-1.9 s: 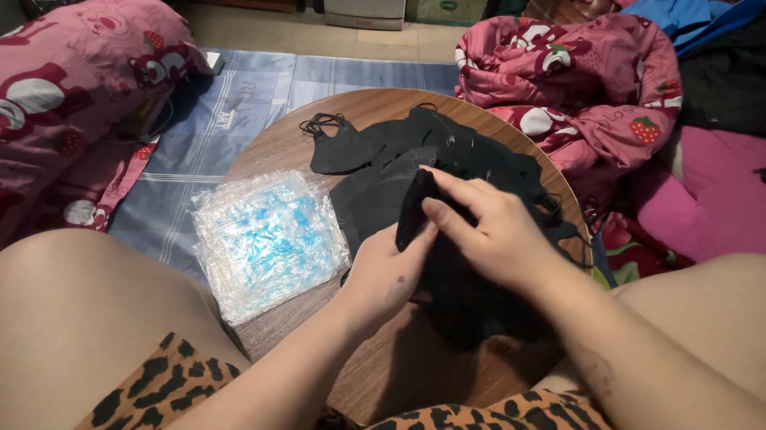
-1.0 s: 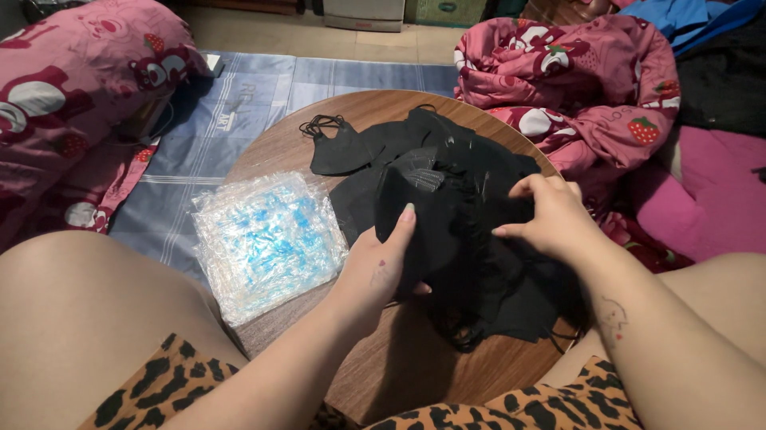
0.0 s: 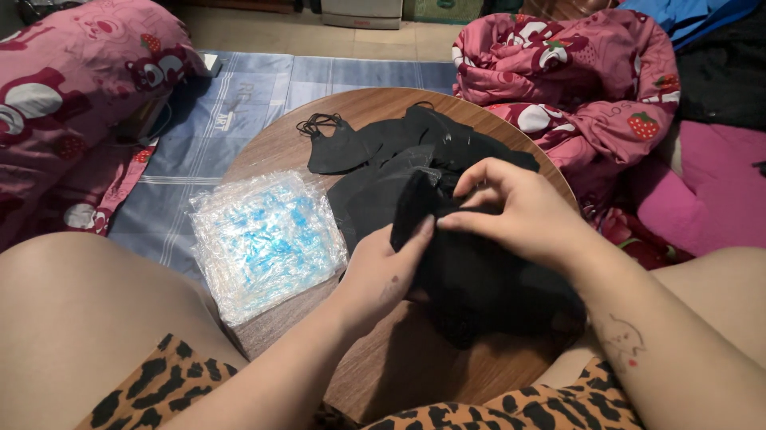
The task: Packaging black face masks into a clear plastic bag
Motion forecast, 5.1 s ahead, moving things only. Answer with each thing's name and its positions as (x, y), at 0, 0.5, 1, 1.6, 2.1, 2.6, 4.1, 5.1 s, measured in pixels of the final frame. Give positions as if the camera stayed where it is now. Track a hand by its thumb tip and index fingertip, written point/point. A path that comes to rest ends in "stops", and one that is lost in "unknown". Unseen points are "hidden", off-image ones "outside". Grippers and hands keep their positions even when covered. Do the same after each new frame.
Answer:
stack of black face masks: (425, 229) (387, 216) (423, 229) (429, 233) (432, 238) (424, 223) (410, 221) (419, 226)
black face mask: (479, 257) (447, 198) (430, 229) hidden hidden hidden hidden hidden
black face mask: hidden hidden hidden hidden hidden hidden (513, 219) (477, 247)
left hand: (438, 219)/(436, 253) (404, 186)/(410, 216) (441, 206)/(443, 229) (447, 212)/(448, 245) (439, 234)/(427, 256) (421, 194)/(430, 233) (404, 193)/(412, 226) (427, 200)/(431, 237)
right hand: (447, 224)/(455, 193) (480, 166)/(487, 154) (440, 192)/(429, 178) (443, 194)/(434, 182) (405, 222)/(396, 200) (451, 224)/(442, 178) (503, 207)/(518, 193) (455, 215)/(459, 195)

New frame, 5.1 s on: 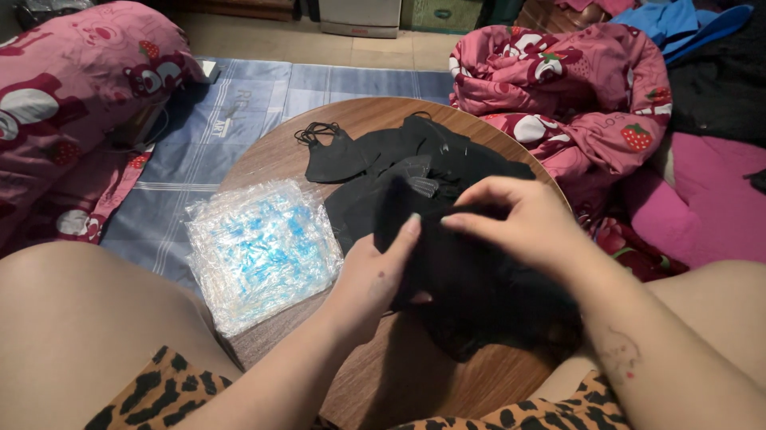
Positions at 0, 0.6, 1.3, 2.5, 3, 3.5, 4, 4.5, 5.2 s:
stack of black face masks: (415, 236) (393, 226) (426, 243) (424, 240) (418, 230) (413, 231) (413, 233) (399, 226) (416, 236)
black face mask: (473, 257) (456, 214) (431, 243) hidden hidden hidden hidden hidden hidden
black face mask: hidden hidden hidden hidden hidden (509, 225) (510, 224) (512, 207) (477, 266)
left hand: (423, 211)/(427, 247) (420, 198)/(423, 226) (450, 222)/(447, 250) (443, 224)/(437, 258) (420, 202)/(429, 243) (412, 206)/(420, 246) (415, 208)/(420, 249) (397, 198)/(409, 234) (437, 226)/(428, 257)
right hand: (451, 225)/(455, 206) (461, 182)/(468, 157) (439, 197)/(427, 181) (440, 232)/(432, 189) (486, 239)/(489, 208) (506, 241)/(518, 201) (504, 239)/(529, 201) (522, 166)/(532, 159) (453, 242)/(457, 230)

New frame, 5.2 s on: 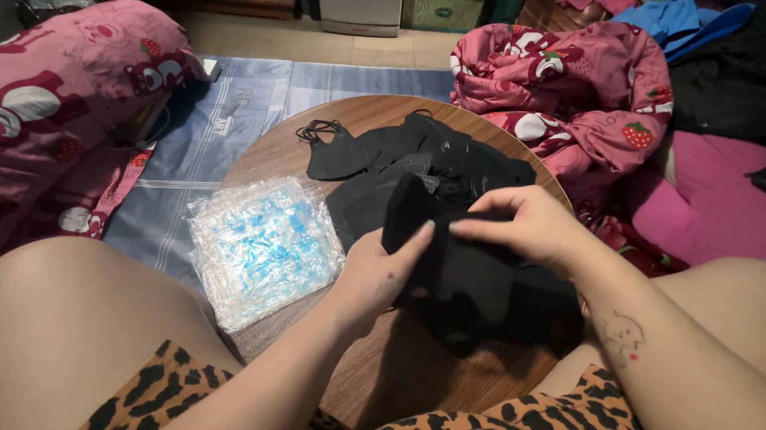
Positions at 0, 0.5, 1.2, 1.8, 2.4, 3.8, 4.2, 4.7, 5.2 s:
stack of black face masks: (416, 233) (388, 222) (425, 236) (426, 232) (421, 229) (422, 228) (422, 227) (422, 226) (409, 217)
black face mask: (476, 263) (454, 206) (430, 236) hidden hidden hidden hidden hidden hidden
left hand: (437, 222)/(428, 254) (417, 195)/(413, 221) (447, 215)/(440, 235) (437, 230)/(431, 251) (424, 241)/(418, 220) (423, 242)/(420, 224) (424, 242)/(420, 224) (422, 238)/(420, 232) (406, 198)/(413, 229)
right hand: (453, 238)/(457, 227) (479, 177)/(477, 164) (439, 202)/(431, 186) (430, 197)/(429, 172) (409, 205)/(416, 174) (411, 210)/(416, 177) (412, 210)/(417, 176) (411, 210)/(418, 171) (509, 225)/(525, 201)

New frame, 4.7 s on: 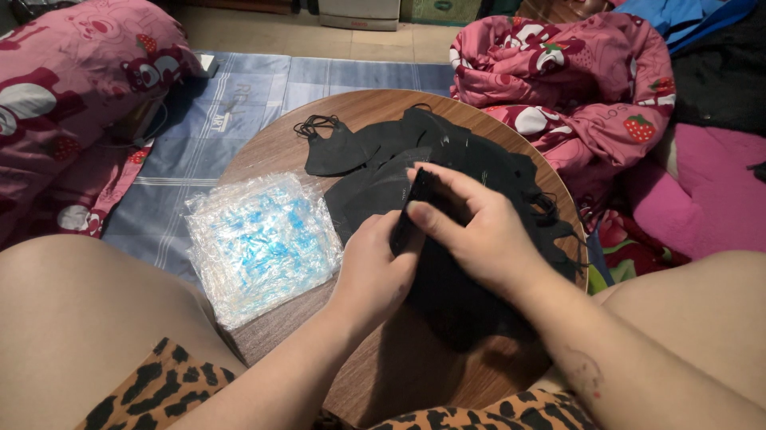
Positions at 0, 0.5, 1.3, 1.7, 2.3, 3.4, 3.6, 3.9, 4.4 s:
stack of black face masks: (419, 222) (405, 213) (403, 213) (428, 228) (389, 215) (430, 233) (424, 231) (426, 228) (418, 217)
black face mask: hidden (510, 217) (512, 212) (476, 261) (443, 203) hidden hidden hidden hidden
left hand: (418, 234)/(417, 228) (402, 194)/(409, 225) (401, 192)/(410, 223) (445, 223)/(436, 251) (409, 190)/(416, 213) (442, 229)/(445, 242) (432, 242)/(440, 254) (434, 213)/(442, 244) (412, 189)/(414, 233)
right hand: (407, 206)/(415, 166) (507, 220)/(524, 196) (509, 177)/(520, 165) (458, 222)/(458, 206) (470, 177)/(476, 161) (418, 205)/(410, 153) (397, 227)/(386, 197) (427, 211)/(426, 163) (460, 215)/(457, 171)

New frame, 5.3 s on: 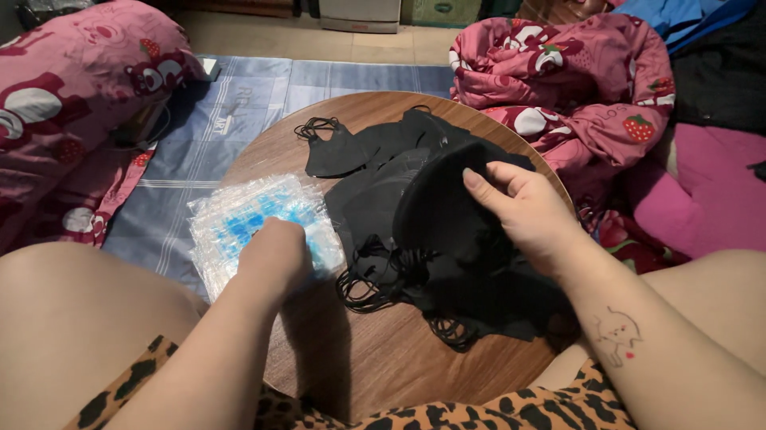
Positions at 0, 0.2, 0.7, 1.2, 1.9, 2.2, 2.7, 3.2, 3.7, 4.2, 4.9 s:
stack of black face masks: (449, 205) (449, 206) (433, 232) (433, 218) (437, 239) (445, 254) (459, 253) (461, 227) (434, 246) (435, 247) (428, 248)
clear plastic bag: (266, 233) (268, 233) (287, 226) (405, 164) (389, 193) (380, 222) (387, 240) (355, 153) (417, 176) (417, 180) (386, 169)
left hand: (308, 256)/(289, 256) (292, 258)/(282, 258) (311, 194)/(310, 192) (389, 240)/(406, 202) (344, 185)/(344, 162) (317, 163)/(333, 171) (346, 187)/(367, 198) (261, 140)/(296, 137) (395, 197)/(409, 199) (392, 197)/(405, 201) (399, 204)/(411, 182)
right hand: (458, 171)/(452, 178) (458, 175)/(452, 181) (439, 196)/(431, 202) (453, 170)/(433, 180) (444, 188)/(431, 199) (442, 215)/(438, 225) (459, 222)/(458, 228) (463, 186)/(460, 192) (425, 228)/(407, 197) (424, 227)/(409, 193) (428, 210)/(422, 217)

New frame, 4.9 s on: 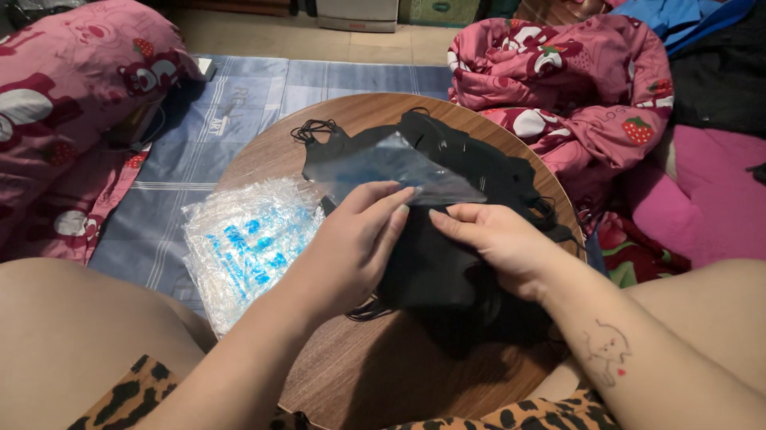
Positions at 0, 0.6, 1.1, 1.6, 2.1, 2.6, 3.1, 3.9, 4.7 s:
stack of black face masks: (431, 257) (441, 270) (433, 275) (432, 276) (432, 256) (424, 227) (427, 230) (411, 232) (358, 190)
clear plastic bag: (389, 177) (401, 184) (412, 195) (399, 198) (382, 170) (396, 179) (428, 204) (426, 236) (380, 177)
left hand: (402, 214)/(415, 191) (396, 203)/(416, 198) (397, 211)/(408, 220) (400, 215)/(410, 212) (405, 224)/(422, 191) (457, 264)/(464, 222) (472, 283)/(491, 242) (369, 201)/(377, 221) (341, 175)/(362, 179)
right hand: (431, 218)/(424, 224) (432, 237)/(427, 227) (418, 260)/(405, 224) (423, 260)/(415, 222) (428, 212)/(418, 213) (453, 193)/(447, 195) (430, 209)/(430, 202) (418, 221)/(419, 218) (518, 146)/(458, 182)

